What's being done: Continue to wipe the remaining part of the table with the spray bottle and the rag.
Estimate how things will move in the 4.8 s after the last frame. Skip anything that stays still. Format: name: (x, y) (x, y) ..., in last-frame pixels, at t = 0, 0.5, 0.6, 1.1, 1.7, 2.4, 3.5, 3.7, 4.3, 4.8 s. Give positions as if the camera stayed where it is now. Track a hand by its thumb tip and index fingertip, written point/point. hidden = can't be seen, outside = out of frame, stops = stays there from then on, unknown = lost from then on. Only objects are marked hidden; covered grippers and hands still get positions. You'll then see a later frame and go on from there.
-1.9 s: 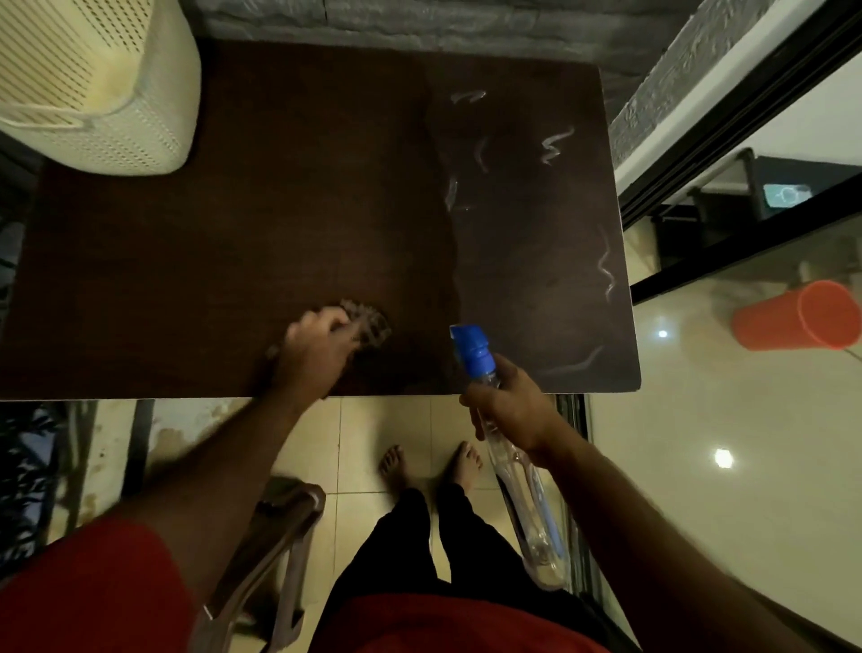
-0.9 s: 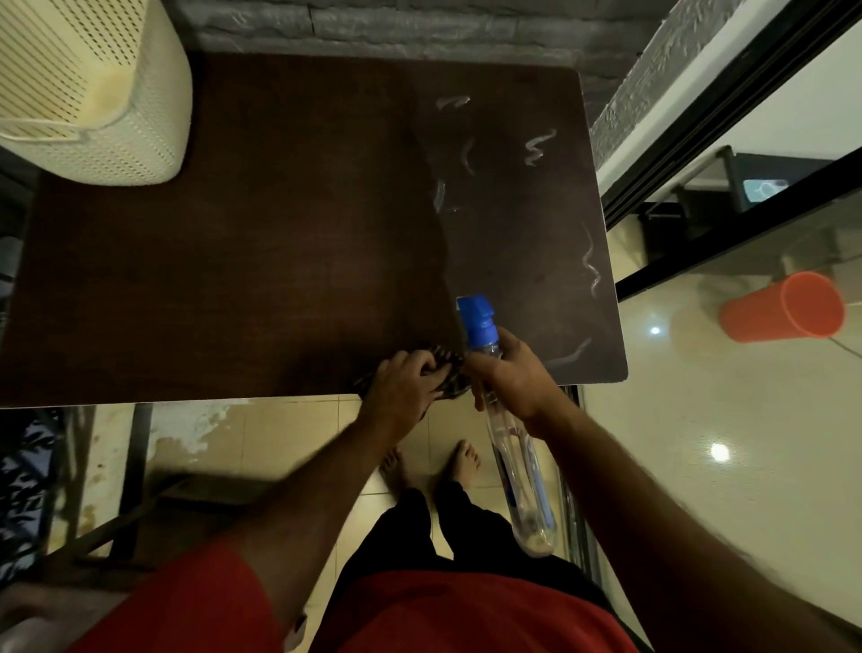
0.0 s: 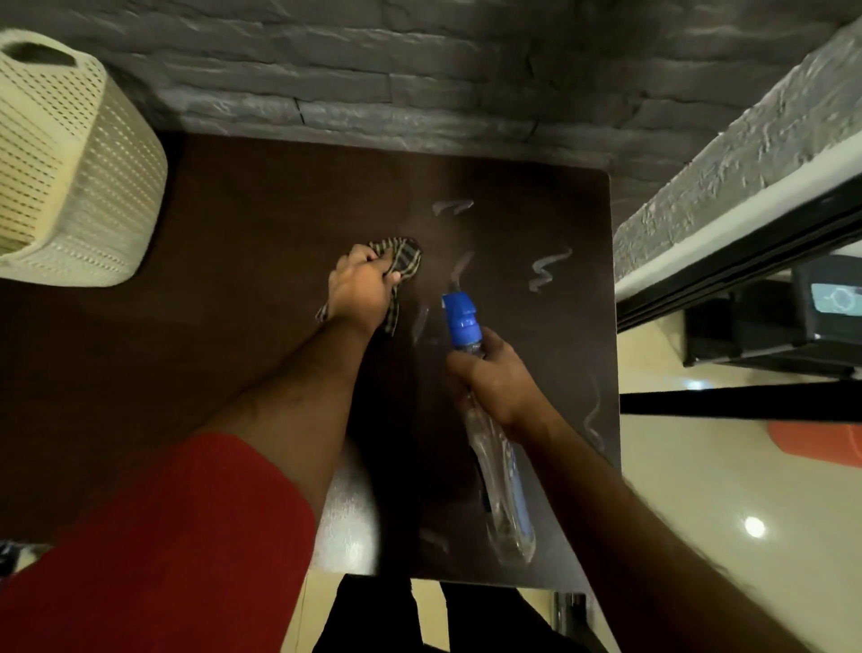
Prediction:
clear spray bottle with blue nozzle: (488, 428) (477, 324) (476, 311) (489, 275) (496, 329) (546, 339) (552, 374) (541, 396) (533, 410) (513, 426)
dark checkered rag: (384, 267) (398, 172) (400, 166) (399, 163) (417, 165) (433, 170) (467, 190) (466, 205) (474, 194) (462, 224)
left hand: (391, 274)/(387, 253) (404, 175)/(397, 159) (405, 169)/(399, 152) (404, 163)/(399, 149) (431, 180)/(425, 166) (434, 179)/(424, 170) (467, 197)/(469, 183) (467, 210)/(471, 194) (483, 203)/(481, 196) (468, 228)/(465, 218)
right hand: (447, 363)/(451, 349) (442, 263)/(448, 256) (441, 252)/(448, 244) (469, 207)/(473, 205) (469, 270)/(470, 257) (517, 284)/(514, 272) (519, 315)/(520, 305) (503, 332)/(509, 322) (506, 344)/(510, 333) (493, 356)/(497, 342)

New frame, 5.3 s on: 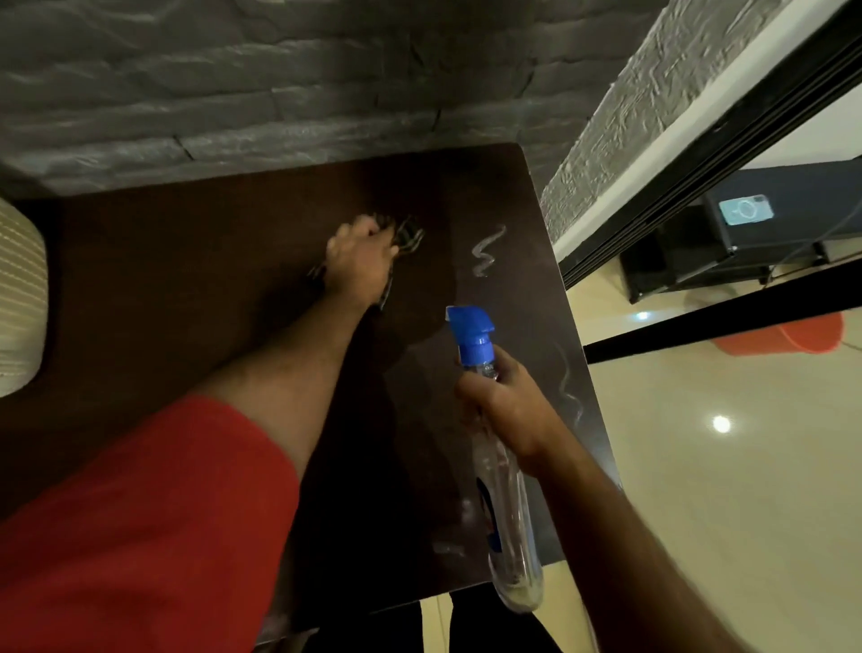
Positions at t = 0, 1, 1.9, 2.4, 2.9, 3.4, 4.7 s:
clear spray bottle with blue nozzle: (494, 458) (580, 580) (580, 612) (578, 641) outside outside outside
dark checkered rag: (385, 244) (429, 357) (409, 353) (423, 375) (430, 384) (422, 416) (446, 545)
left hand: (397, 254)/(393, 241) (438, 385)/(437, 363) (417, 371)/(413, 351) (439, 411)/(437, 387) (440, 399)/(435, 376) (438, 435)/(435, 410) (447, 568)/(465, 537)
right hand: (453, 387)/(457, 371) (507, 513)/(495, 475) (521, 541)/(508, 487) (512, 548)/(514, 515) (535, 581)/(527, 541) (567, 646)/(545, 583) outside/(547, 616)

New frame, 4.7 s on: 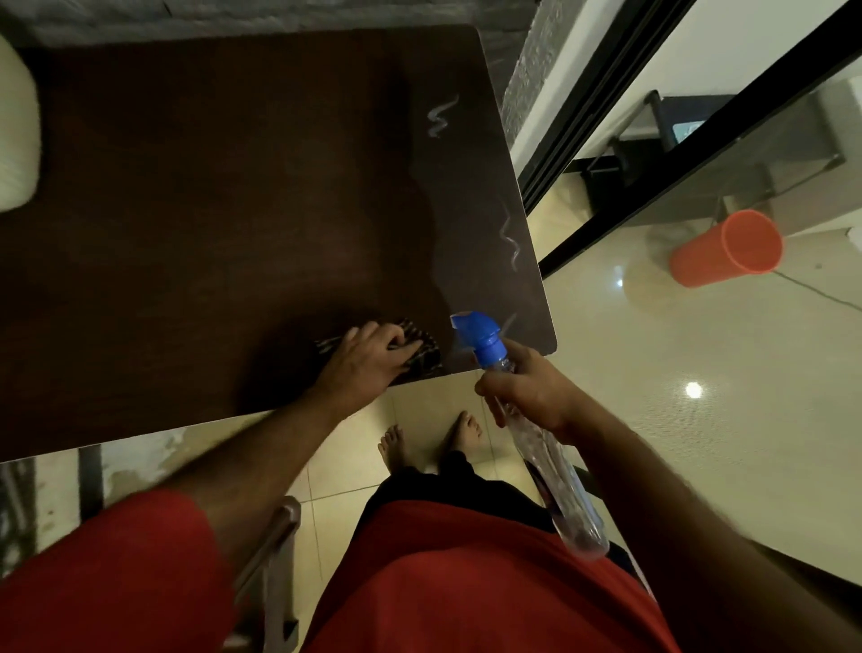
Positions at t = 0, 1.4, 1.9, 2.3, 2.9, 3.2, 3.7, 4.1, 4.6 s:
clear spray bottle with blue nozzle: (532, 438) (481, 400) (465, 383) (480, 350) (506, 216) (479, 168) (450, 99) (461, 71) (480, 68)
dark checkered rag: (397, 350) (259, 321) (345, 346) (355, 328) (369, 214) (360, 139) (360, 48) (363, 43) (376, 41)
left hand: (398, 370)/(414, 343) (265, 331)/(260, 313) (355, 363)/(348, 336) (364, 339)/(360, 311) (381, 213)/(372, 196) (370, 145)/(363, 127) (373, 34)/(363, 42) (372, 28)/(362, 31) (386, 17)/(374, 24)
right hand: (474, 389)/(470, 362) (416, 355)/(414, 322) (402, 330)/(402, 300) (431, 286)/(432, 260) (463, 152)/(466, 146) (441, 105)/(443, 104) (426, 41)/(427, 33) (435, 23)/(439, 32) (451, 37)/(451, 37)

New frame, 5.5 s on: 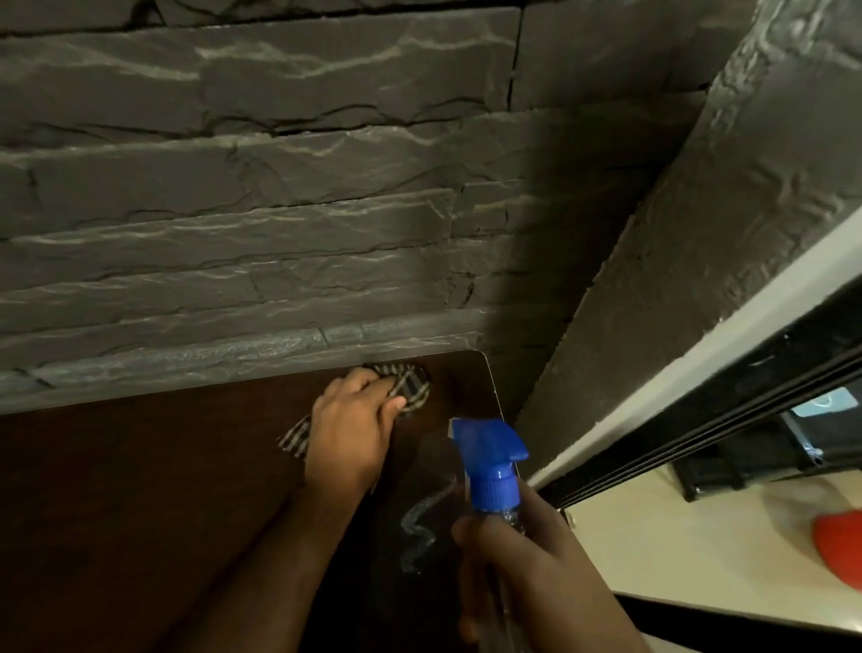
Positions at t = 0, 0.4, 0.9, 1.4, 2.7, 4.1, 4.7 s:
clear spray bottle with blue nozzle: (497, 565) (534, 527) (529, 538) (573, 552) outside outside outside
dark checkered rag: (377, 396) (396, 376) (429, 406) (438, 398) (399, 409) (387, 592) (462, 439)
left hand: (388, 400)/(382, 389) (415, 368)/(407, 360) (472, 411)/(476, 405) (460, 392)/(459, 380) (417, 405)/(418, 388) (422, 625)/(424, 591) (490, 435)/(484, 413)
right hand: (456, 529)/(450, 537) (492, 443)/(499, 422) (473, 494)/(479, 467) (530, 536)/(508, 483) outside outside outside

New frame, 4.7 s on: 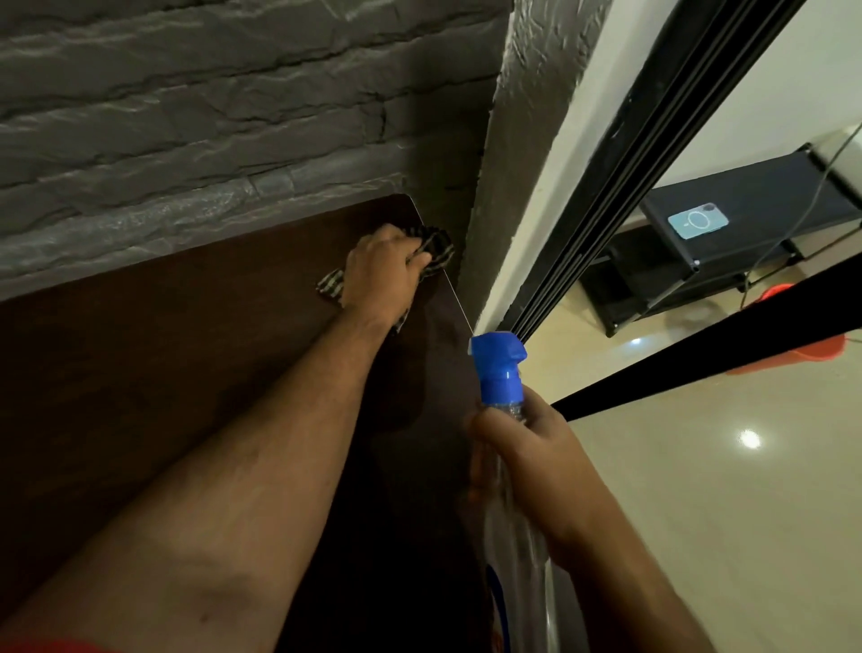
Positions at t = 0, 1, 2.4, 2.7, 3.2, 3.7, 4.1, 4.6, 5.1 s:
clear spray bottle with blue nozzle: (509, 505) (548, 540) outside outside outside outside outside outside outside
dark checkered rag: (401, 261) (405, 277) (423, 496) (333, 499) (358, 490) (387, 498) (378, 548) (498, 544) (511, 576)
left hand: (424, 251)/(417, 238) (425, 274)/(422, 261) (447, 503)/(447, 473) (360, 493)/(355, 470) (379, 487)/(370, 465) (422, 512)/(414, 487) (409, 527)/(399, 504) (551, 568)/(539, 535) (555, 596)/(545, 560)
right hand: (463, 421)/(465, 396) (496, 455)/(499, 433) outside outside outside outside outside outside outside

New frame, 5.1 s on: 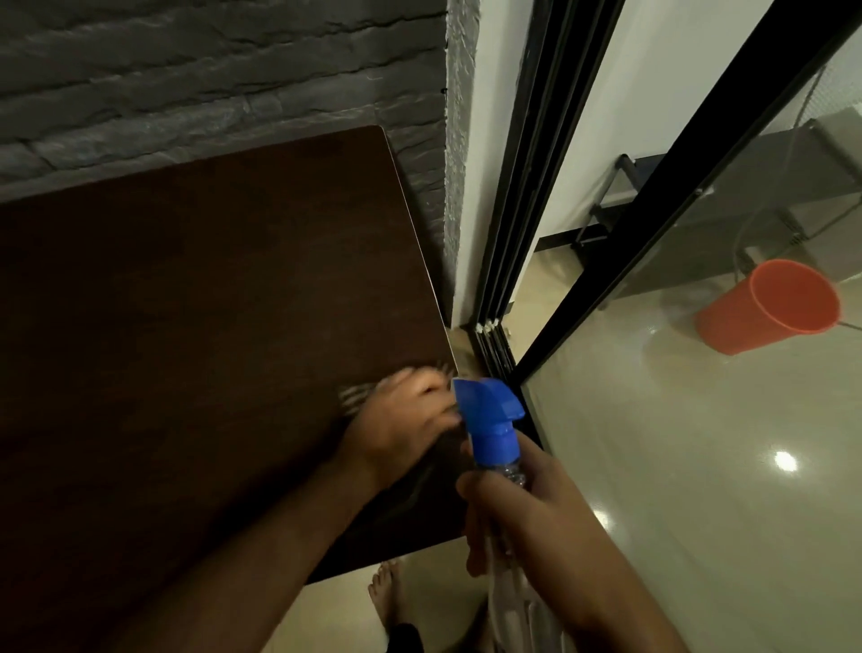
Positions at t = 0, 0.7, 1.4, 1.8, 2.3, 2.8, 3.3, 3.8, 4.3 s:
clear spray bottle with blue nozzle: (508, 536) outside outside outside outside outside outside outside outside
dark checkered rag: (407, 393) (339, 348) (339, 454) (338, 431) (389, 503) (434, 481) (467, 442) (459, 552) outside
left hand: (436, 405)/(441, 393) (356, 347)/(351, 333) (363, 468)/(363, 445) (365, 448)/(359, 424) (408, 508)/(402, 480) (450, 492)/(446, 468) (488, 443)/(480, 420) (516, 550)/(513, 531) outside
right hand: (465, 489)/(457, 466) (496, 629)/(478, 558) outside outside outside outside outside outside outside

